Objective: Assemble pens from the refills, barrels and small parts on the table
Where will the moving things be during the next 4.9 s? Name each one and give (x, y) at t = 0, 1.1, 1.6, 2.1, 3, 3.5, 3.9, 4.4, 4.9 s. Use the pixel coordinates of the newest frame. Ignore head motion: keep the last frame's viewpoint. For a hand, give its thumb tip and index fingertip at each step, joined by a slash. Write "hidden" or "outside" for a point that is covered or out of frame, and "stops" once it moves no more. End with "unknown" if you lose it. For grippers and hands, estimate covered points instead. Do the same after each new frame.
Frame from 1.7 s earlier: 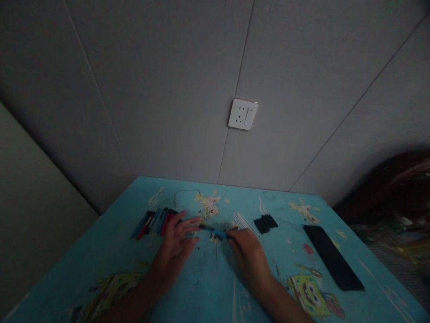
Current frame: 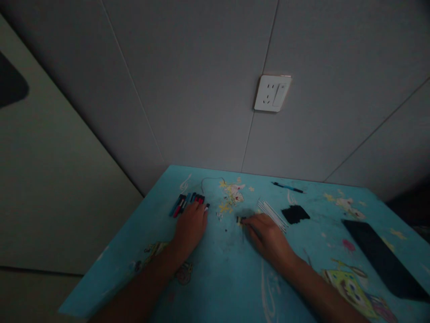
white pen barrel with black end: (206, 208) (233, 227) (236, 228) (240, 239) (219, 212) (225, 223) stops
thin white pen refill: hidden hidden hidden hidden hidden hidden hidden (268, 211) (250, 222)
left hand: (207, 210)/(207, 210) (226, 229)/(224, 225) (227, 228)/(221, 225) (235, 247)/(239, 244) (220, 217)/(222, 218) (228, 226)/(229, 228) (229, 228)/(230, 231) (227, 226)/(228, 225) (227, 226)/(228, 225)
right hand: (249, 226)/(243, 223) (252, 234)/(246, 233) (252, 234)/(246, 231) (251, 247)/(247, 243) (277, 221)/(277, 223) (277, 221)/(278, 227) (277, 220)/(277, 224) (276, 217)/(274, 219) (264, 230)/(255, 224)

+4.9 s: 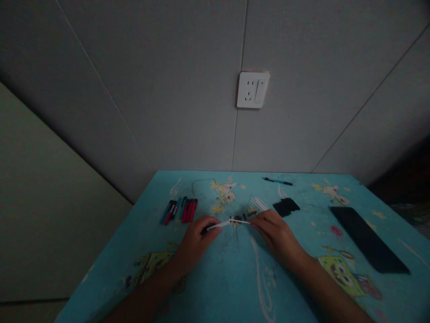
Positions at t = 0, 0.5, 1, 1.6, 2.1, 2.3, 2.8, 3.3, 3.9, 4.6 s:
white pen barrel with black end: (216, 226) (225, 241) (227, 236) (221, 235) (218, 235) hidden hidden hidden hidden hidden
thin white pen refill: (243, 222) (238, 239) (236, 234) (231, 233) (226, 231) (228, 237) (228, 232) (229, 234) stops
left hand: (220, 228)/(221, 227) (225, 245)/(229, 242) (226, 247)/(236, 236) (223, 239)/(224, 240) (223, 237)/(220, 241) (225, 239)/(222, 243) (223, 237)/(225, 239) (222, 239)/(224, 241) stops
right hand: (256, 227)/(247, 223) (245, 241)/(239, 239) (243, 238)/(238, 237) (241, 232)/(237, 227) (243, 229)/(243, 225) (244, 230)/(243, 229) (249, 230)/(243, 227) (243, 236)/(236, 233) (243, 237)/(236, 235) (243, 240)/(234, 238)

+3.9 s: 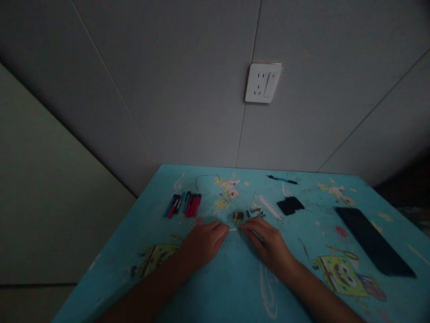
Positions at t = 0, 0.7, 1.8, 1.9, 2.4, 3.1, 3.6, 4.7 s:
left hand: (226, 234)/(228, 235) (227, 235)/(229, 237) (228, 237)/(230, 238) (229, 239)/(229, 240) (229, 242)/(227, 245) (228, 238)/(229, 238) (229, 243)/(228, 245) (227, 240)/(226, 243)
right hand: (247, 233)/(240, 231) (247, 235)/(238, 233) (246, 234)/(237, 232) (244, 236)/(235, 234) (239, 242)/(232, 239) (241, 239)/(237, 236) (239, 241)/(237, 243) (267, 215)/(264, 213)

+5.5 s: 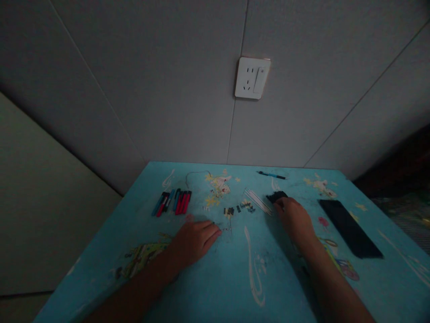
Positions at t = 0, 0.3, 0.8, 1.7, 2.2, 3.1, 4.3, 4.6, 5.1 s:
black pen grip section: hidden (246, 213) (239, 220) (227, 230) (225, 234) (226, 235) (227, 234) (227, 241) (227, 236)
left hand: (218, 234)/(218, 235) (218, 231)/(214, 235) (218, 231)/(216, 234) (219, 234)/(222, 230) (223, 242)/(223, 233) (223, 241)/(224, 235) (223, 239)/(225, 232) (224, 245)/(228, 234) (222, 242)/(223, 233)
right hand: (277, 205)/(277, 205) (255, 215)/(253, 214) (249, 220)/(246, 221) (237, 234)/(231, 231) (233, 238)/(225, 232) (233, 237)/(235, 241) (229, 242)/(228, 240) (231, 243)/(239, 258) (232, 242)/(227, 240)

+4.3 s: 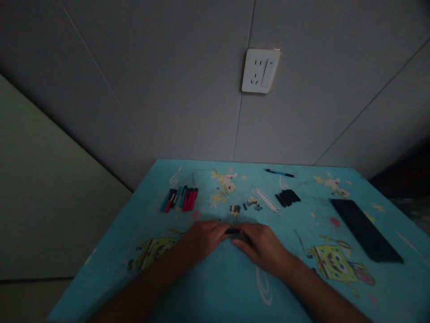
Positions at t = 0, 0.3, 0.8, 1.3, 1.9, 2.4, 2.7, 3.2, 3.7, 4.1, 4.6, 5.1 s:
white pen barrel with black end: hidden hidden hidden (224, 230) (226, 235) (222, 224) (222, 223) (222, 222) (222, 224) stops
black pen grip section: (233, 231) (233, 238) (233, 234) (234, 230) (236, 236) (232, 222) (231, 221) (232, 221) (232, 223) stops
small metal pen tip cone: hidden hidden hidden hidden hidden hidden hidden (244, 217) (241, 222) (241, 225) stops
left hand: (229, 237)/(231, 229) (230, 243)/(234, 231) (229, 239)/(230, 231) (227, 235)/(225, 233) (227, 238)/(225, 232) (223, 228)/(225, 223) (223, 227)/(224, 225) (223, 226)/(225, 222) (223, 229)/(225, 224) stops
right hand: (236, 240)/(234, 238) (238, 241)/(245, 256) (238, 240)/(233, 237) (240, 234)/(242, 242) (241, 238)/(249, 253) (260, 209)/(258, 205) (259, 209)/(257, 208) (249, 219)/(246, 216) (244, 225)/(241, 225) (242, 228)/(240, 228) (241, 229)/(244, 238) (242, 231)/(240, 226)

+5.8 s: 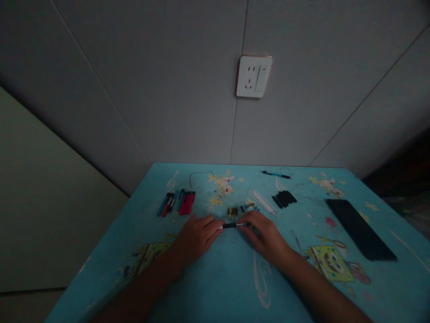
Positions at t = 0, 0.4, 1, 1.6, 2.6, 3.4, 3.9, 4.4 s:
white pen barrel with black end: (220, 227) (221, 229) (221, 230) (213, 222) (209, 218) stops
black pen grip section: (229, 225) (230, 228) (230, 230) (232, 229) (205, 242) (214, 243) stops
small metal pen tip cone: (240, 224) (240, 227) hidden hidden (204, 254) (215, 256) (217, 251) (218, 252)
left hand: (221, 231)/(223, 224) (221, 233)/(225, 224) (221, 234)/(225, 226) (214, 226)/(215, 214) (211, 210)/(213, 197) (210, 209)/(210, 199) (207, 208)/(207, 199) (206, 210)/(204, 198)
right hand: (242, 229)/(238, 226) (243, 231)/(238, 231) (238, 235)/(237, 236) (242, 229)/(240, 249) (232, 243)/(236, 253) (230, 246)/(238, 258) stops

